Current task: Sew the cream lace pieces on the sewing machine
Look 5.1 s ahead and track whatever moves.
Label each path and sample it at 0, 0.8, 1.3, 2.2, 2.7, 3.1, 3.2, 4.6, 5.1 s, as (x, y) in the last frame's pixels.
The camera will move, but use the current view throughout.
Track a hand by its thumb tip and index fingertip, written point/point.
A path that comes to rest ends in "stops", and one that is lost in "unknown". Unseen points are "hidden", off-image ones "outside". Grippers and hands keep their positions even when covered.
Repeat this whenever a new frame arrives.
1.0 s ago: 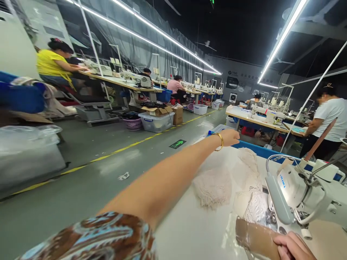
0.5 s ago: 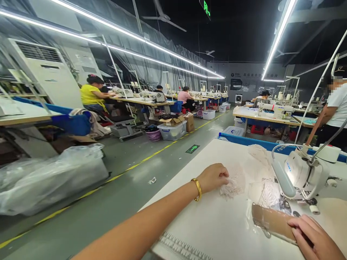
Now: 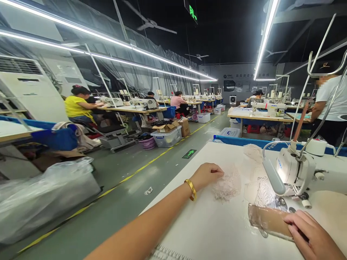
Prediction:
cream lace piece: (226, 181) (276, 247) (279, 243) (280, 241) (267, 227) (264, 223) (265, 223) (273, 218) (273, 217)
left hand: (224, 173)/(223, 176) (285, 220)/(281, 223) (287, 215)/(279, 225) (288, 218)/(273, 230) (277, 212)/(271, 208) (273, 198)/(268, 196) (272, 191)/(267, 193) (275, 213)/(276, 208) (275, 210)/(276, 208)
right hand: (290, 226)/(284, 226) (286, 225)/(287, 227) (287, 225)/(291, 225) (291, 234)/(298, 244) (289, 228)/(297, 236) (297, 236)/(288, 238) (298, 236)/(288, 238) (297, 230)/(284, 231) (296, 228)/(286, 232)

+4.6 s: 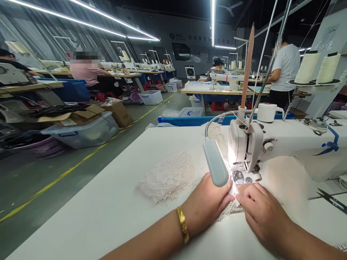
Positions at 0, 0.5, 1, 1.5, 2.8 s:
cream lace piece: (229, 202) (229, 201) (229, 199) (232, 189) (232, 185)
left hand: (231, 195)/(232, 189) (231, 192)/(233, 189) (231, 191)/(232, 188) (229, 192)/(231, 203) (231, 192)/(236, 198)
right hand: (252, 205)/(240, 211) (250, 204)/(241, 212) (249, 203)/(239, 209) (246, 201)/(239, 206) (248, 196)/(243, 203)

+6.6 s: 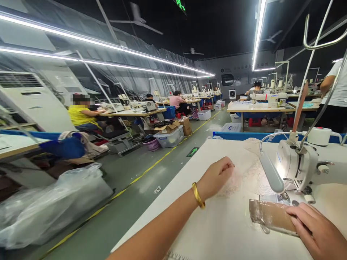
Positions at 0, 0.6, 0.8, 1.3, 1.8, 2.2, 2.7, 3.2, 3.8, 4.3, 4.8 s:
cream lace piece: (233, 177) (283, 246) (283, 245) (281, 235) (292, 234) (290, 234) (291, 231) (291, 231) (271, 248) (269, 224) (271, 216)
left hand: (231, 172)/(232, 176) (267, 226)/(268, 222) (270, 227)/(272, 219) (274, 206)/(270, 219) (288, 209)/(287, 213) (286, 214)/(283, 215) (286, 212)/(284, 224) (285, 213)/(282, 221) (284, 221)/(274, 232) (279, 211)/(273, 205) (270, 181)/(270, 185)
right hand: (293, 219)/(286, 215) (293, 225)/(286, 228) (293, 225)/(289, 232) (292, 223)/(294, 236) (289, 220)/(292, 227) (287, 219)/(290, 226) (289, 216)/(293, 219) (291, 215)/(295, 219) (289, 250)/outside (297, 219)/(305, 231) (303, 231)/(286, 228)

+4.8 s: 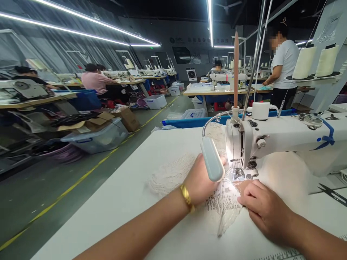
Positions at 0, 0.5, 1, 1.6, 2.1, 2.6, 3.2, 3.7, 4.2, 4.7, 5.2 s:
cream lace piece: (224, 203) (227, 208) (228, 207) (230, 208) (231, 208) (228, 207) (230, 207) (230, 200) (229, 198) (230, 195) (234, 187)
left hand: (224, 168)/(225, 172) (220, 188)/(223, 191) (225, 191)/(223, 202) (229, 194)/(231, 196) (230, 199)/(230, 200) unknown
right hand: (253, 205)/(239, 208) (253, 205)/(234, 206) (251, 205)/(234, 205) (252, 205)/(238, 209) (254, 201)/(239, 201) (253, 204)/(235, 203) (252, 204)/(233, 202) (254, 202)/(237, 201) (252, 198)/(244, 206) (252, 199)/(238, 202) (251, 198)/(241, 203)

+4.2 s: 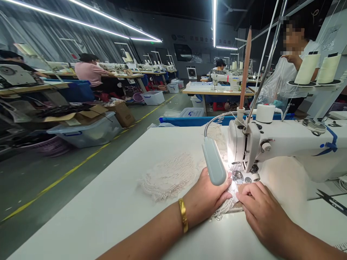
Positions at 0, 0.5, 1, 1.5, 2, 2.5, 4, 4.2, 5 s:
cream lace piece: (228, 202) (228, 199) (232, 191) (233, 189) (233, 186) (231, 184) (218, 168) stops
left hand: (229, 194)/(232, 185) (229, 193)/(234, 184) (230, 196)/(229, 205) (229, 193)/(231, 204) (229, 189)/(233, 197) (228, 188)/(233, 197) (211, 140)/(212, 137) (182, 150)/(185, 149) (187, 192)/(185, 198)
right hand: (251, 203)/(243, 212) (251, 204)/(237, 207) (250, 203)/(240, 208) (248, 203)/(238, 210) (246, 200)/(242, 209) (245, 196)/(239, 201) (249, 201)/(240, 195) (247, 204)/(239, 198) (243, 214)/(234, 205)

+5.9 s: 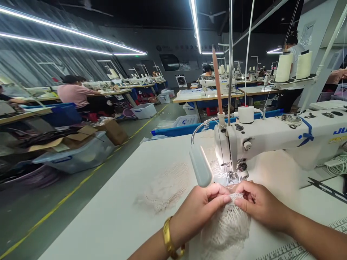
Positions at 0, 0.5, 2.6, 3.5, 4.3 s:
cream lace piece: (229, 225) (235, 226) (217, 212) (218, 210) (224, 203)
right hand: (234, 202)/(240, 204) (234, 200)/(240, 201) (244, 201)/(238, 207) (250, 204)/(232, 208) (248, 202)/(234, 208)

